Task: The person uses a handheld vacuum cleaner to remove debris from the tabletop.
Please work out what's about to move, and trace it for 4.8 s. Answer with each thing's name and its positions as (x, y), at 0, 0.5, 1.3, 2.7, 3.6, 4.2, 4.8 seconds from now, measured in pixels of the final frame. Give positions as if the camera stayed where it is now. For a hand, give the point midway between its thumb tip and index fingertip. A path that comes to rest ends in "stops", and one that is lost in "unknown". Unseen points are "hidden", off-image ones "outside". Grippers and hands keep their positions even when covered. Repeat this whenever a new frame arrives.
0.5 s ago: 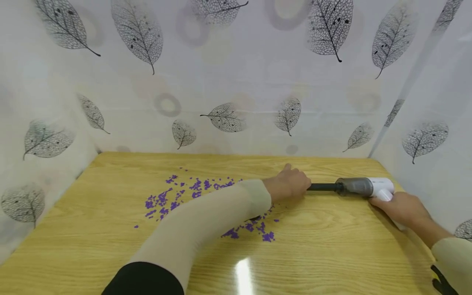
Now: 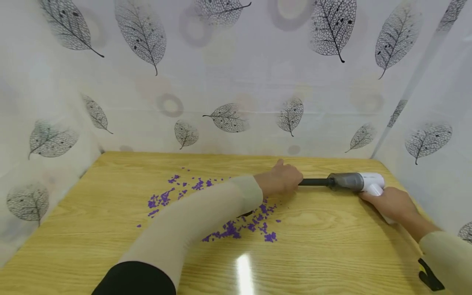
white handheld vacuum cleaner with black nozzle: (352, 182) (332, 174) (316, 168) (294, 164) (273, 160) (269, 159) (269, 161)
left hand: (296, 189) (278, 182) (264, 176) (241, 173) (220, 170) (216, 170) (216, 170)
right hand: (372, 199) (350, 191) (333, 184) (309, 179) (289, 176) stops

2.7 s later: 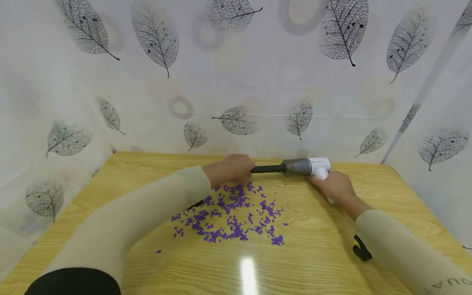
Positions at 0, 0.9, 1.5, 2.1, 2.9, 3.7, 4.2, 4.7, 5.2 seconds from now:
white handheld vacuum cleaner with black nozzle: (302, 167) (281, 163) (277, 162) (277, 163) (277, 162) (280, 161) (282, 156) (266, 143) (255, 141)
left hand: (248, 176) (228, 172) (224, 171) (224, 172) (224, 171) (226, 168) (228, 161) (218, 159) (210, 158)
right hand: (317, 183) (297, 180) (293, 179) (294, 178) (293, 178) (296, 179) (297, 175) (288, 154) (277, 152)

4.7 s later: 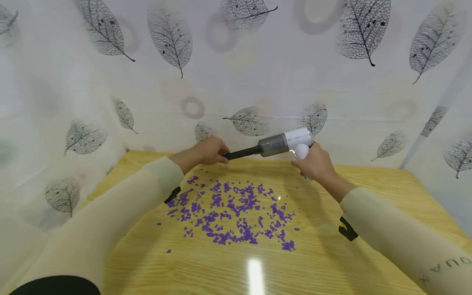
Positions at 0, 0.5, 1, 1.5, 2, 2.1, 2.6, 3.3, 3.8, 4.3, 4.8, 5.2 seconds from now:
white handheld vacuum cleaner with black nozzle: (278, 144) (267, 142) (263, 145) (265, 149) (265, 150) (266, 148) (265, 148) (261, 151) (257, 151) (254, 152) stops
left hand: (229, 160) (221, 158) (217, 162) (219, 163) (221, 166) (222, 167) (227, 162) (226, 166) (221, 167) (218, 170) (217, 174) (215, 174)
right hand: (300, 156) (289, 154) (282, 154) (284, 158) (283, 159) (283, 159) (284, 159) (281, 159) (277, 159) (274, 159) stops

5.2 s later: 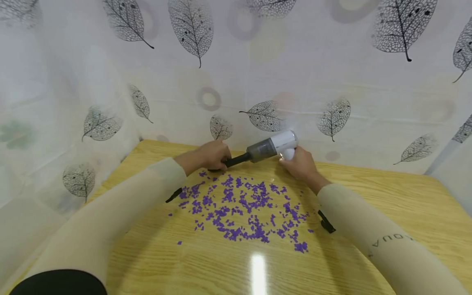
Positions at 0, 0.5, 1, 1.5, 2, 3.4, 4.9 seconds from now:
white handheld vacuum cleaner with black nozzle: (265, 149) (264, 149) (262, 149) (266, 148) (289, 149) (389, 175) (385, 184)
left hand: (228, 168) (225, 168) (223, 168) (227, 167) (247, 163) (296, 176) (299, 192)
right hand: (286, 157) (284, 157) (282, 157) (286, 157) (308, 160) (407, 196) (408, 203)

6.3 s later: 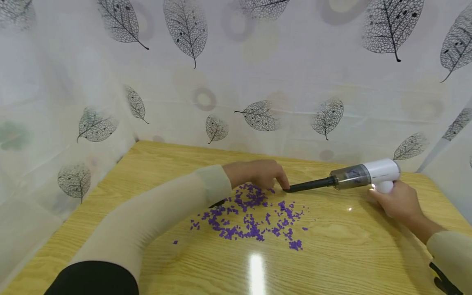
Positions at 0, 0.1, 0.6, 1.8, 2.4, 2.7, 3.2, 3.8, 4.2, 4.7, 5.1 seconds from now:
white handheld vacuum cleaner with black nozzle: (356, 176) (356, 176) (352, 175) (344, 173) (341, 172) (338, 171) (335, 170) (330, 168) (328, 167) (324, 167) (322, 166)
left hand: (278, 185) (278, 185) (277, 185) (270, 182) (268, 182) (266, 181) stops
right hand: (377, 194) (377, 194) (373, 192) (365, 189) (361, 187) (359, 186) (355, 185) (350, 183) (347, 182) (344, 180) (342, 179)

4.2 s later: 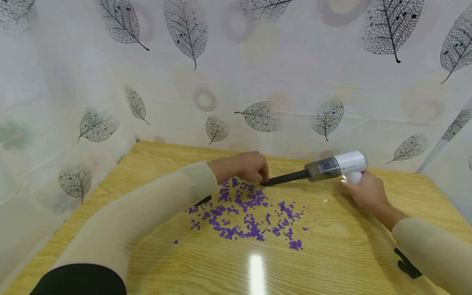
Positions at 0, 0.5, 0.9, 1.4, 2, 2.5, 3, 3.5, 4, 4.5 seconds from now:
white handheld vacuum cleaner with black nozzle: (328, 168) (324, 167) (322, 167) (318, 166) (313, 164) (308, 164) (304, 163) stops
left hand: (264, 180) (268, 179) (264, 180) (260, 180) (257, 178) (253, 178) (249, 178) stops
right hand: (347, 182) (343, 181) (341, 180) (337, 178) (333, 178) (328, 176) (324, 175) stops

